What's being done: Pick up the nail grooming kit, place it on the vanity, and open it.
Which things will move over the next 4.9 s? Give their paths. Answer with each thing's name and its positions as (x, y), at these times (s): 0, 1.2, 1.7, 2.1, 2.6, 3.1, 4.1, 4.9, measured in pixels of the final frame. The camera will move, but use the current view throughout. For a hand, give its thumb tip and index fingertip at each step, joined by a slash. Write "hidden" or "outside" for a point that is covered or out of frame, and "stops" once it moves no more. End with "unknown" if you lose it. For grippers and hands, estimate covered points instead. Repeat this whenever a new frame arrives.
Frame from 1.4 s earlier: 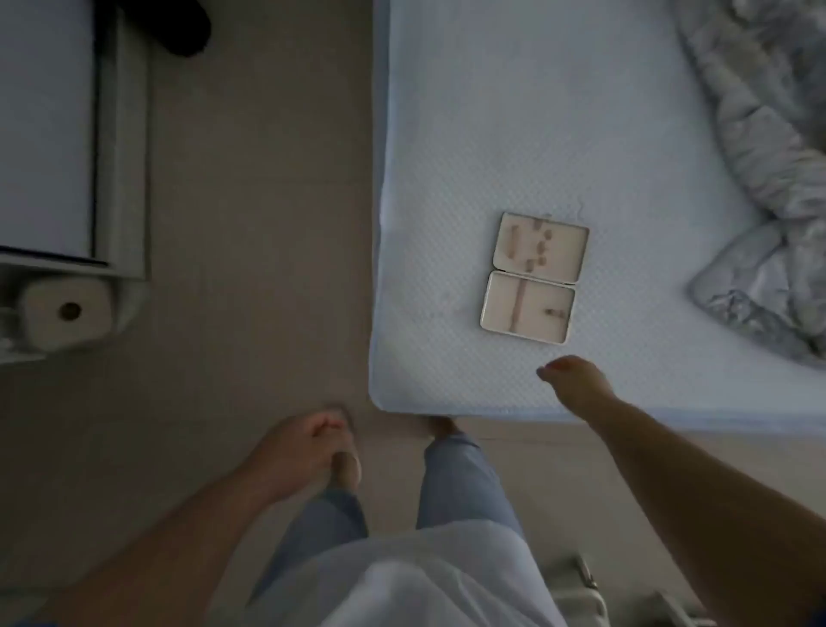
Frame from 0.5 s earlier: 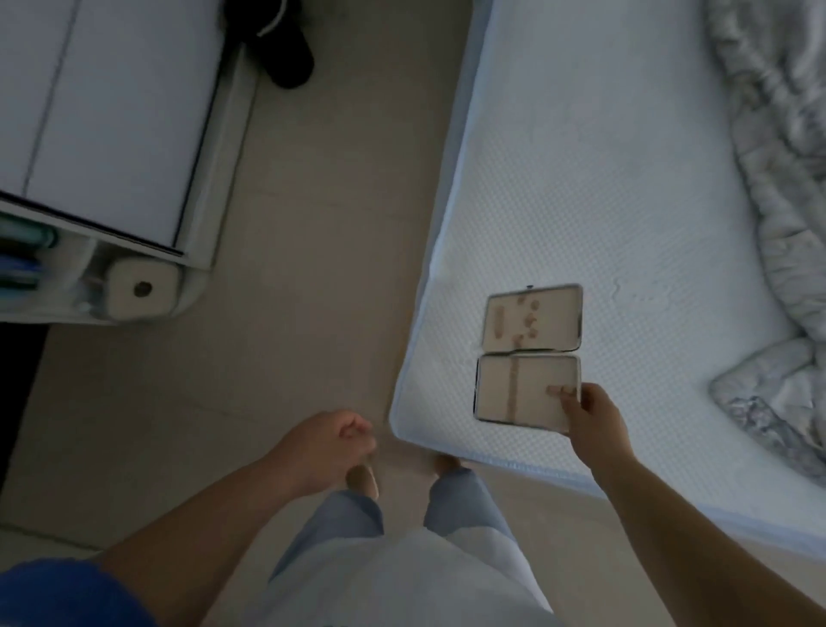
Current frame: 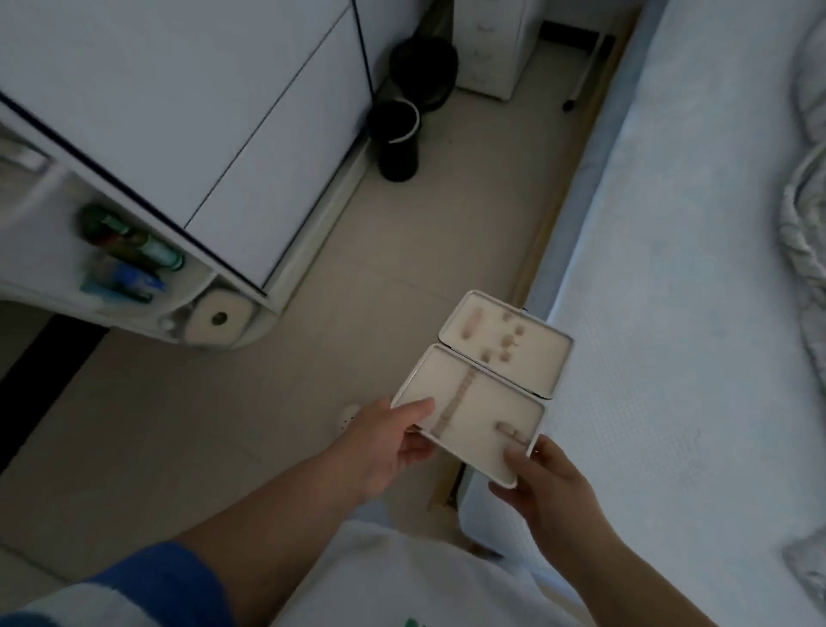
open manicure kit case: (490, 378) (465, 55) outside outside outside outside outside outside
left hand: (435, 406)/(437, 407) (422, 31)/(426, 36) outside outside outside outside outside outside
right hand: (509, 453)/(502, 441) (511, 63)/(503, 68) outside outside outside outside outside outside

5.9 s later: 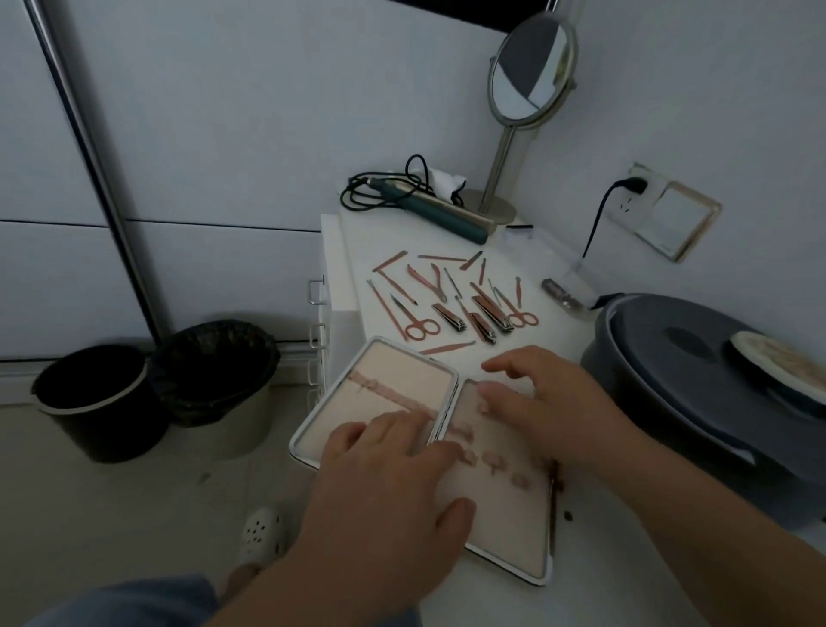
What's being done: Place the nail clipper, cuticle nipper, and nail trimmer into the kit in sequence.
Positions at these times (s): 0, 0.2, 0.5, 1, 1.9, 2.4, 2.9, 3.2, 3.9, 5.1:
open manicure kit case: (439, 446) (429, 439) (429, 439) (429, 439) (429, 439) (429, 439) (429, 439) (430, 439) (474, 486) (466, 478)
rose gold cuticle nipper: (430, 282) (430, 282) (430, 282) (425, 273) (471, 418) (436, 469) (526, 470) (534, 454) (605, 543) (553, 568)
left hand: (476, 515)/(458, 476) (461, 489)/(452, 452) (453, 482)/(449, 454) (449, 487)/(445, 454) (498, 451)/(504, 437) (445, 419)/(448, 448) (533, 463)/(514, 465) (528, 595)/(459, 424) (524, 588)/(527, 498) (477, 549)/(486, 516)
right hand: (473, 379)/(468, 355) (450, 313)/(449, 298) (436, 286)/(433, 282) (446, 276)/(448, 289) (476, 470)/(469, 482) (448, 488)/(428, 410) (498, 503)/(500, 432) (538, 477)/(543, 431) (613, 571)/(616, 527) outside/(563, 518)

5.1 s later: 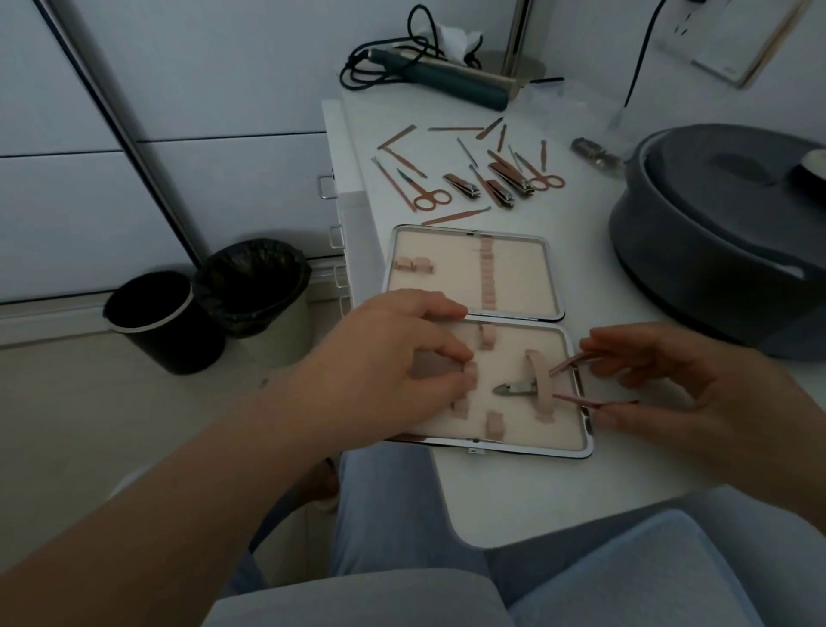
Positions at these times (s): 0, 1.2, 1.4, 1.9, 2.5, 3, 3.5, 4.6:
rose gold cuticle nipper: (555, 388) (515, 379) (516, 378) (520, 366) (510, 367) stops
large rose gold nail clipper: (511, 180) (511, 180) (511, 180) (511, 180) (511, 180) (497, 167) (494, 164) (472, 331)
left hand: (479, 379)/(491, 354) (481, 378)/(493, 364) (482, 376)/(494, 366) (488, 363)/(497, 354) (408, 329)/(430, 312) (403, 329)/(425, 316) (413, 315)/(428, 298) (460, 317)/(499, 308)
right hand: (603, 438)/(567, 343) (549, 430)/(535, 351) (549, 429)/(527, 341) (554, 395)/(522, 333) (519, 195)/(513, 177) (519, 179)/(519, 171) (521, 178)/(522, 162) (503, 344)/(482, 316)

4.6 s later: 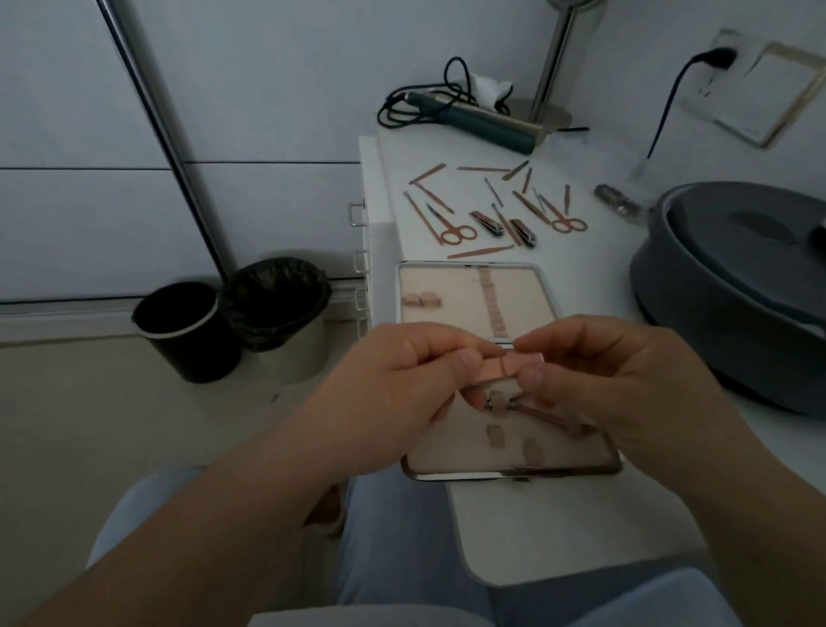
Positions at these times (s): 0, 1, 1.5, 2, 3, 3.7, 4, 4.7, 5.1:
large rose gold nail clipper: (503, 368) (460, 357) (493, 360) (496, 359) (502, 360) stops
rose gold tweezers: (530, 207) (530, 207) (530, 207) (530, 207) (530, 207) (530, 207) (525, 204) (465, 243) (432, 314)
left hand: (485, 351)/(522, 346) (469, 349)/(469, 325) (499, 355)/(496, 335) (462, 362)/(458, 353) (472, 362)/(473, 352) (428, 346)/(446, 334) (422, 353)/(441, 336) (429, 328)/(436, 298) (449, 313)/(465, 335)
right hand: (526, 381)/(506, 352) (537, 336)/(528, 325) (531, 345)/(524, 336) (520, 353)/(522, 351) (493, 361)/(491, 356) (531, 203)/(535, 213) (547, 210)/(557, 218) (461, 241)/(464, 261) (441, 368)/(453, 372)

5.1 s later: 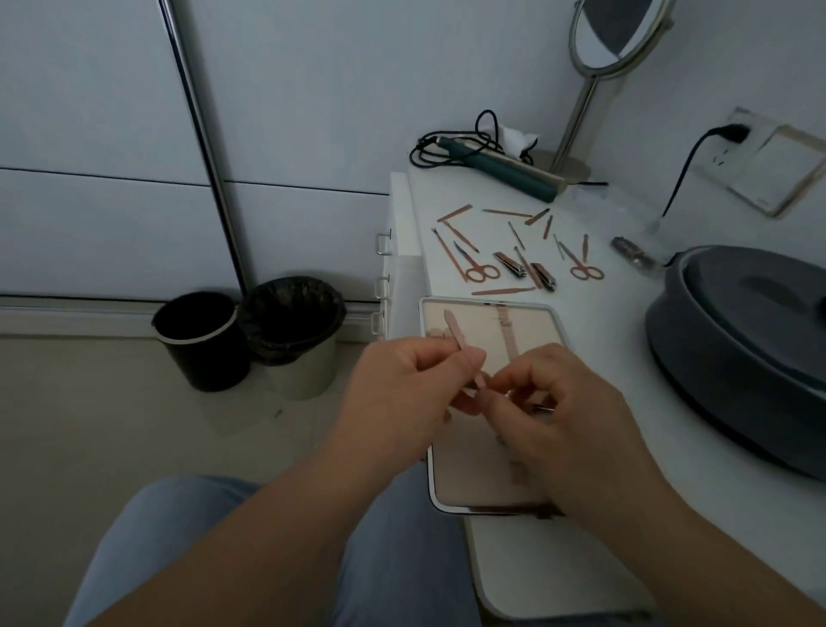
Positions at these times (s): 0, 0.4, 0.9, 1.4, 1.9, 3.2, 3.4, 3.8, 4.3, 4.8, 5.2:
rose gold tweezers: (465, 346) (521, 395) (586, 468) (579, 488) (571, 492) (552, 492) (550, 491) (563, 493) stops
left hand: (484, 347)/(496, 368) (514, 401)/(522, 433) (541, 485)/(541, 451) (518, 473)/(523, 456) (534, 491)/(541, 477) (531, 494)/(545, 478) (531, 496)/(545, 480) (484, 399)/(500, 388) (449, 380)/(465, 375) (443, 379)/(467, 376) (443, 383)/(467, 377)
right hand: (474, 397)/(483, 402) (512, 404)/(490, 383) (621, 481)/(608, 465) (616, 499)/(594, 488) (609, 509)/(585, 506) (547, 501)/(531, 480) (544, 499)/(530, 486) (544, 328)/(540, 332) (567, 275)/(573, 287) (581, 277)/(594, 281) (569, 281)/(589, 280)

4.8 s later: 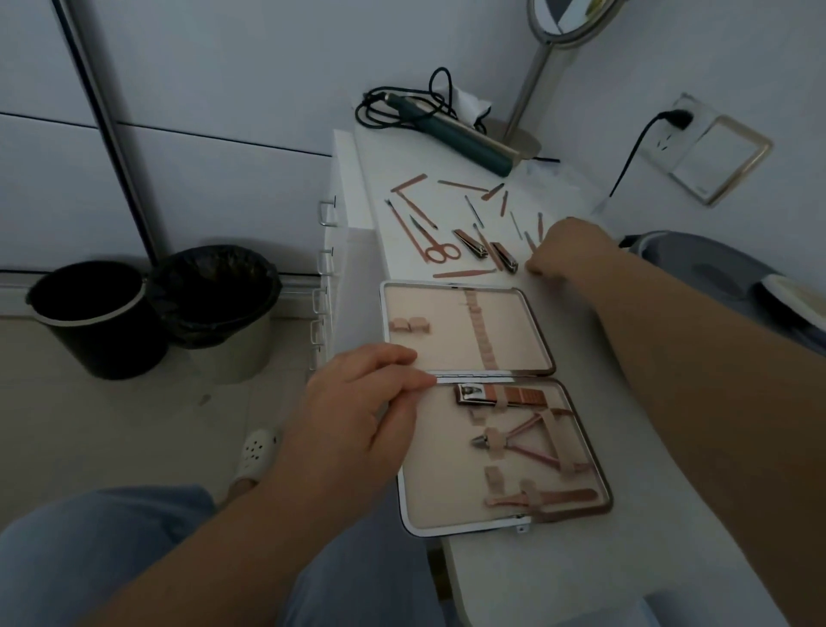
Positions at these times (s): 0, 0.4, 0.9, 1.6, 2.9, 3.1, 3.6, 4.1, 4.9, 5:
small rose gold scissors: (534, 247) (540, 234) (503, 303) (455, 372) (429, 403) (445, 410) (456, 414) (450, 414) stops
left hand: (416, 384)/(437, 375) (413, 386)/(437, 376) (463, 350)/(467, 327) (449, 359)/(456, 331) (427, 393)/(433, 379) (444, 406)/(441, 387) (447, 404)/(437, 387) (412, 356)/(419, 343) (408, 369)/(419, 346) (407, 370)/(419, 349)
right hand: (539, 259)/(553, 265) (528, 263)/(549, 264) (467, 316)/(461, 329) (493, 361)/(500, 358) (522, 370)/(522, 375) (519, 375)/(519, 380) (518, 377)/(516, 383) (460, 253)/(453, 252) (424, 254)/(472, 251) (424, 254)/(470, 252)

